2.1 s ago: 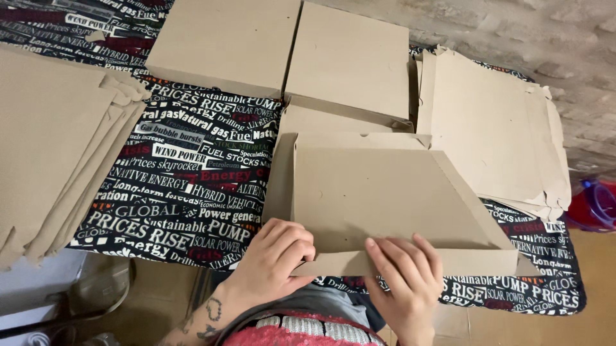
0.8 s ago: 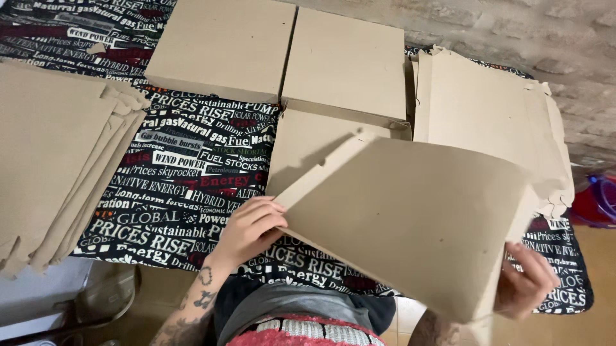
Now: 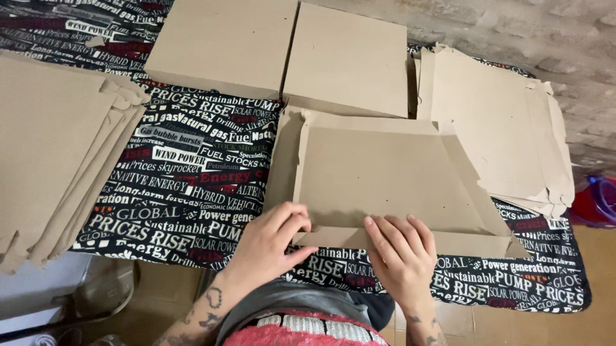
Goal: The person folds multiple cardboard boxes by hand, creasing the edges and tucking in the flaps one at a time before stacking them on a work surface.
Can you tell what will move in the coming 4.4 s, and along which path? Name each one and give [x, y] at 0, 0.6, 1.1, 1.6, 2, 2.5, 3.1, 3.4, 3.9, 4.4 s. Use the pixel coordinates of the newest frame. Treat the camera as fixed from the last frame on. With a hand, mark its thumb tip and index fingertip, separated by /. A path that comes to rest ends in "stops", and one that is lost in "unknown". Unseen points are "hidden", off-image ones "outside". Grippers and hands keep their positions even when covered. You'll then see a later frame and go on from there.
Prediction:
notched cardboard box lid: [395, 185] [395, 187] [421, 222] [318, 85] [399, 125] [546, 126] [492, 130] stops
cardboard box base: [285, 159] [285, 159] [285, 159] [285, 159] [285, 159] [285, 159] [371, 194] [355, 194] [331, 187] [341, 190]
left hand: [317, 250]/[304, 232] [309, 244]/[310, 241] [278, 197]/[317, 189] [249, 156]/[236, 165] [314, 193]/[307, 195] [306, 246]/[305, 203] [285, 242]/[291, 237] [305, 239]/[308, 232] [301, 226]/[294, 224] [293, 229]/[294, 232]
right hand: [373, 238]/[367, 220] [400, 242]/[393, 242] [461, 285]/[454, 279] [440, 216]/[434, 184] [410, 214]/[426, 207] [518, 183]/[518, 184] [413, 235]/[414, 223] [336, 232]/[331, 225] [338, 226]/[327, 209] [345, 229]/[338, 216]

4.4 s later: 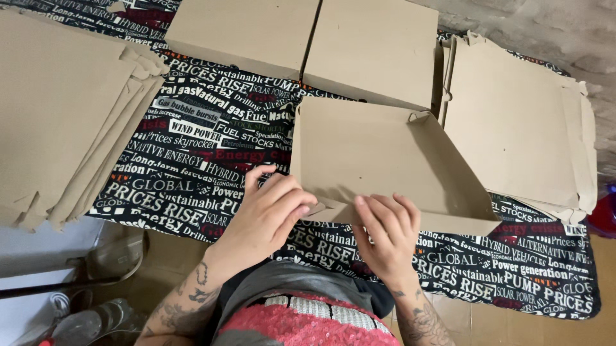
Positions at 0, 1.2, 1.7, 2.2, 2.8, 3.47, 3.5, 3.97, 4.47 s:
cardboard box base: [380, 165] [370, 175] [392, 172] [395, 170] [419, 190] [402, 175] [400, 172] [399, 163] [394, 163]
left hand: [308, 210]/[308, 212] [276, 218]/[266, 202] [317, 239]/[308, 225] [321, 243]/[313, 233] [326, 250]/[334, 251] [263, 211]/[268, 216] [267, 211]/[271, 218] [315, 229]/[330, 232] [333, 238]/[326, 238]
right hand: [359, 214]/[354, 200] [447, 231]/[469, 217] [396, 223]/[426, 210] [336, 237]/[336, 222] [422, 249]/[411, 253] [514, 212]/[509, 208] [500, 203]/[522, 210] [370, 228]/[360, 217] [368, 229]/[359, 216]

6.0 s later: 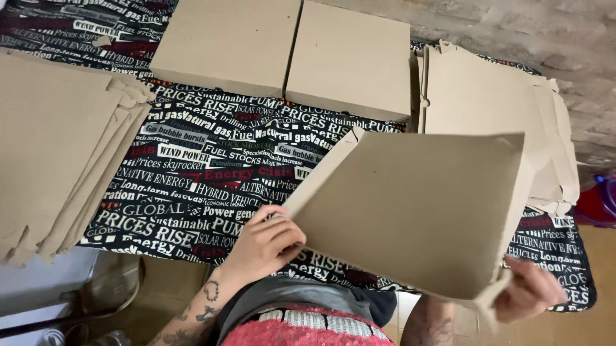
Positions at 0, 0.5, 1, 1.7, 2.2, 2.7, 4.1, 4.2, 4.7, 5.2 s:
cardboard box base: [419, 211] [382, 185] [380, 180] [416, 206] [428, 232] [342, 101] outside outside stops
left hand: [304, 244]/[303, 242] [294, 243]/[291, 236] [329, 253]/[315, 227] [314, 245]/[322, 244] [305, 221]/[315, 195] [273, 191]/[275, 174] outside outside [247, 170]/[216, 143] [267, 178]/[252, 155]
right hand: [499, 278]/[528, 272] [507, 229]/[533, 213] [368, 229]/[350, 214] [421, 267]/[406, 271] [439, 329]/[437, 315] [432, 206]/[471, 193] unknown

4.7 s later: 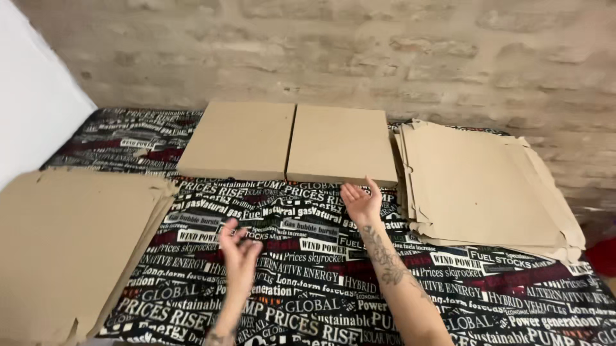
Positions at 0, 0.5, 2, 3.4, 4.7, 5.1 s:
notched cardboard box lid: [342, 144] [347, 141] [345, 247] [366, 263] [341, 226] [348, 236]
left hand: [258, 241]/[232, 220] [277, 248]/[263, 228] [280, 247]/[275, 231] [287, 290]/[275, 266] [330, 318]/[326, 319] [324, 285]/[339, 282]
right hand: [366, 177]/[353, 184] [386, 161]/[389, 167] [414, 299]/[411, 286] [415, 279]/[424, 265] [386, 263]/[404, 259] [373, 310]/[370, 304]

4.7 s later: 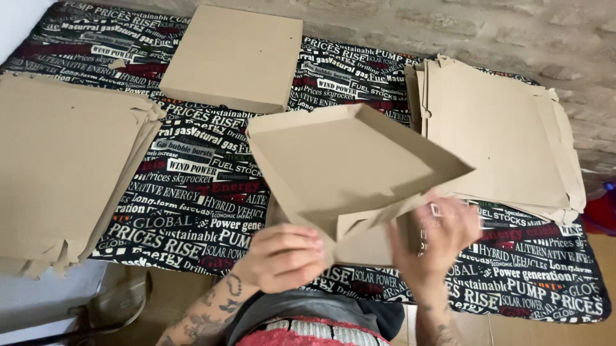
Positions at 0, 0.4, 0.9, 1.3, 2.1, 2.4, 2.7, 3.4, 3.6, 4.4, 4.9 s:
notched cardboard box lid: [351, 168] [359, 180] [396, 179] [409, 178] [394, 178] [421, 189] [433, 206] [399, 188] [403, 183] [393, 174] [389, 175]
left hand: [331, 261]/[326, 262] [325, 228]/[342, 227] [302, 236]/[299, 219] [336, 246]/[330, 224] [324, 254]/[330, 252] [332, 251]/[343, 244] [295, 223]/[298, 219] [311, 232]/[310, 214] [319, 240]/[316, 221] [323, 235]/[322, 234] [320, 237]/[322, 238]
right hand: [394, 211]/[417, 209] [376, 257]/[374, 251] [508, 232]/[536, 244] [381, 245]/[390, 242] [393, 230]/[385, 230] [450, 261]/[431, 261] [517, 289]/[506, 280] [379, 226]/[382, 223] [358, 221]/[354, 218] [365, 231]/[361, 221] [380, 234]/[379, 236]

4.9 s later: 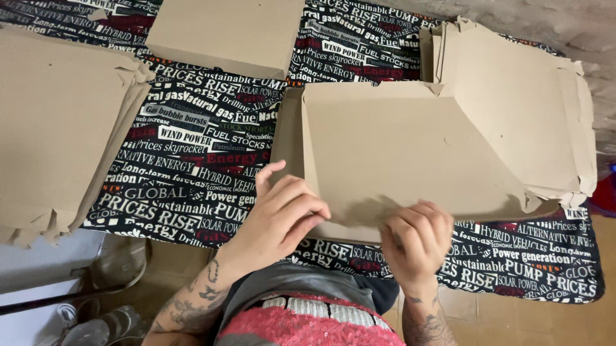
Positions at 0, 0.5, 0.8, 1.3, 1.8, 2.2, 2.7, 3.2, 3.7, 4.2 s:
notched cardboard box lid: [404, 154] [414, 171] [391, 154] [378, 149] [391, 141] [411, 168] [416, 158] [401, 89] [589, 83] [535, 112]
left hand: [324, 218]/[326, 220] [313, 210]/[325, 197] [280, 202]/[280, 197] [308, 205]/[310, 196] [310, 211]/[309, 208] [309, 213]/[318, 206] [294, 164]/[299, 164] [316, 149]/[303, 166] [323, 178]/[318, 143] [300, 224]/[302, 213]
right hand: [389, 216]/[387, 219] [496, 235]/[483, 242] [510, 204]/[550, 218] [356, 207]/[352, 198] [357, 211]/[338, 196] [419, 229]/[403, 238] [545, 225]/outside [420, 212]/[429, 217] [538, 162]/[560, 168] [506, 166]/[526, 169]

